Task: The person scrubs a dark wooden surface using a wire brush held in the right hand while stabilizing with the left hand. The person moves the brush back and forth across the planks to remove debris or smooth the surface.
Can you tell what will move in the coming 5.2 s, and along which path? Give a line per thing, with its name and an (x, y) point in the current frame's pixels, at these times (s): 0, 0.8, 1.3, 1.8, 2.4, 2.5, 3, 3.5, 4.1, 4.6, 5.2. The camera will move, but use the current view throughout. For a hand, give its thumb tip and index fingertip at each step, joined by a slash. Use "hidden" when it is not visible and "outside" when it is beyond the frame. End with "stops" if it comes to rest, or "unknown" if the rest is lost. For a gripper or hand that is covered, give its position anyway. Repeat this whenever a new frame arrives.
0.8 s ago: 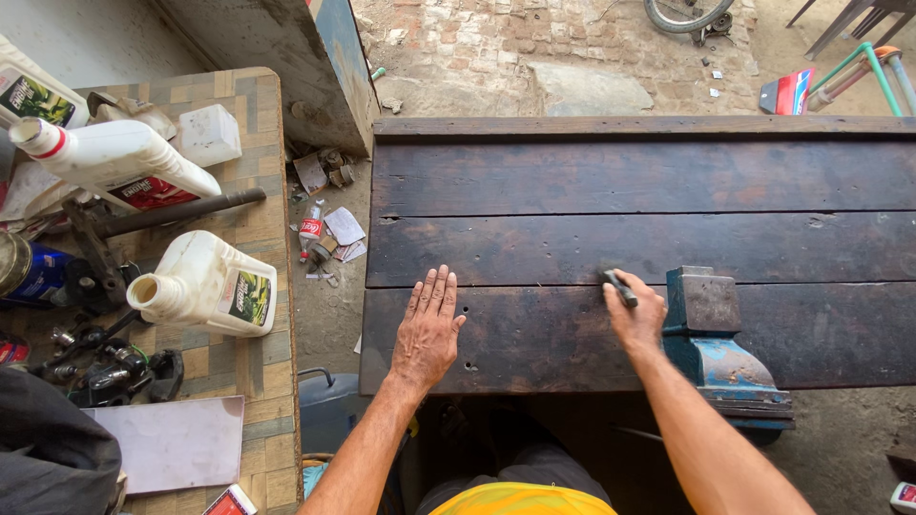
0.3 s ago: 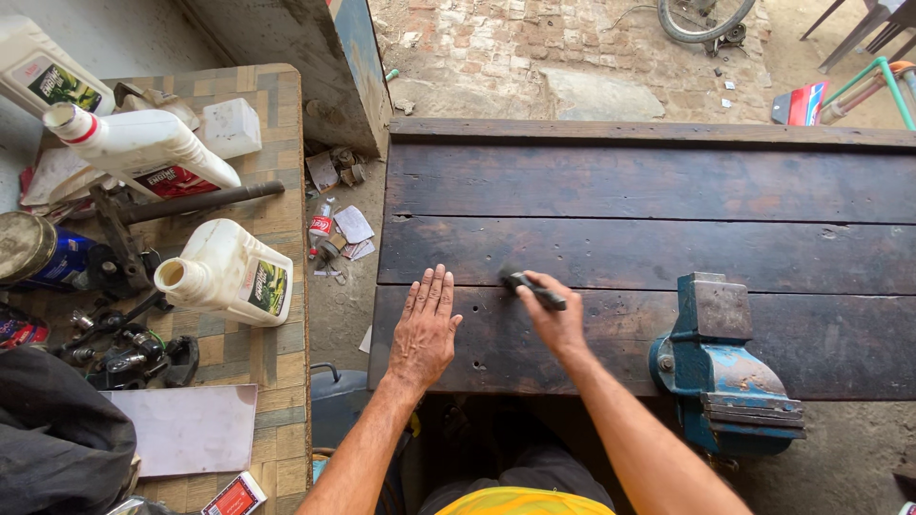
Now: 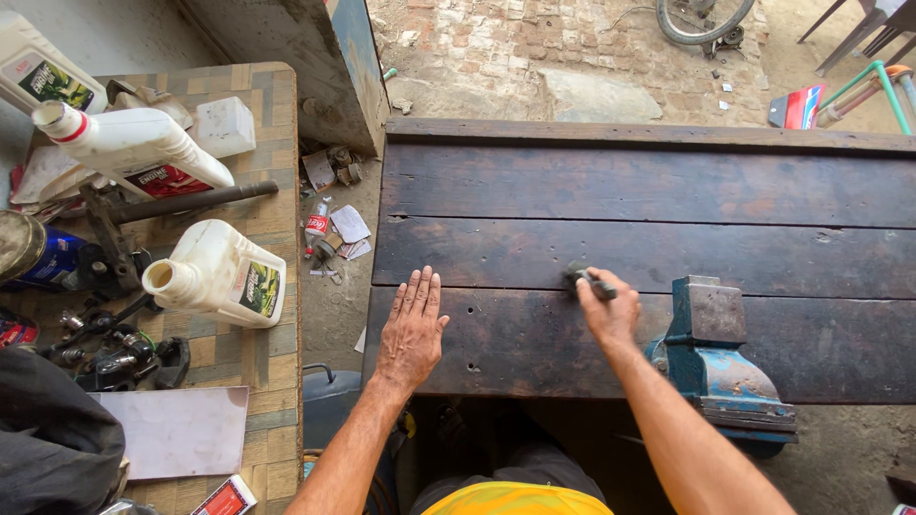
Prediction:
black-handled brush: (590, 283) (559, 254) (489, 284) (529, 252) (507, 246) (520, 245) (439, 287) (490, 264) (512, 241) (426, 282) (490, 228)
left hand: (445, 316)/(434, 277) (458, 306)/(439, 268) (452, 307)/(431, 273) (430, 306)/(407, 271) (398, 305)/(379, 269) (397, 305)/(378, 268) (397, 303)/(378, 267) (399, 304)/(378, 268) (397, 304)/(376, 270) (400, 297)/(379, 261) (390, 286)/(371, 253)
right hand: (580, 281)/(589, 267) (551, 252)/(556, 237) (482, 286)/(481, 272) (518, 250)/(523, 237) (499, 246)/(505, 232) (512, 242)/(519, 229) (431, 287)/(432, 274) (479, 264)/(486, 252) (504, 243)/(508, 228) (416, 285)/(414, 271) (485, 230)/(489, 213)

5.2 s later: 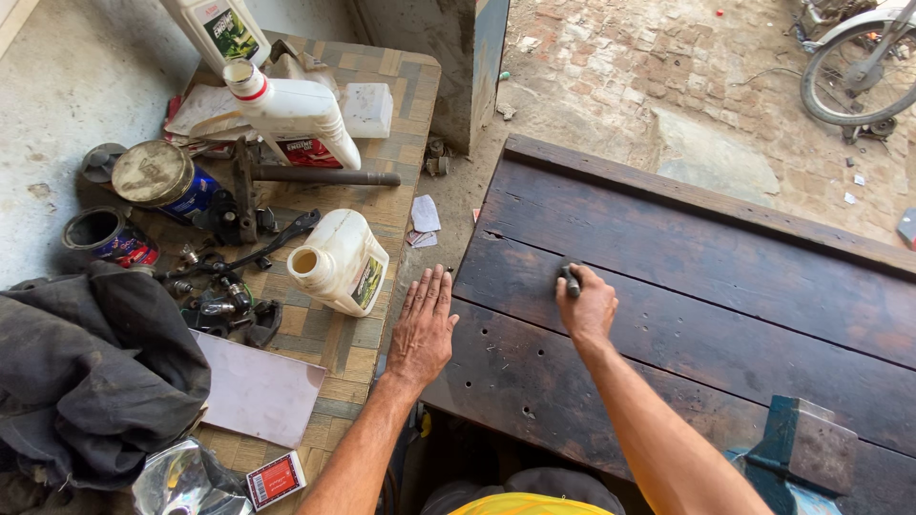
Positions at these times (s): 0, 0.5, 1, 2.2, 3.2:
black-handled brush: (570, 280) (529, 276) (565, 269) (536, 248) (487, 261)
left hand: (455, 315)/(446, 276) (458, 301)/(448, 261) (468, 293)/(458, 253) (452, 288)/(441, 249) (454, 289)/(442, 250)
right hand: (565, 281)/(573, 264) (520, 277)/(525, 262) (556, 267)/(560, 257) (526, 244)/(533, 232) (478, 258)/(474, 253)

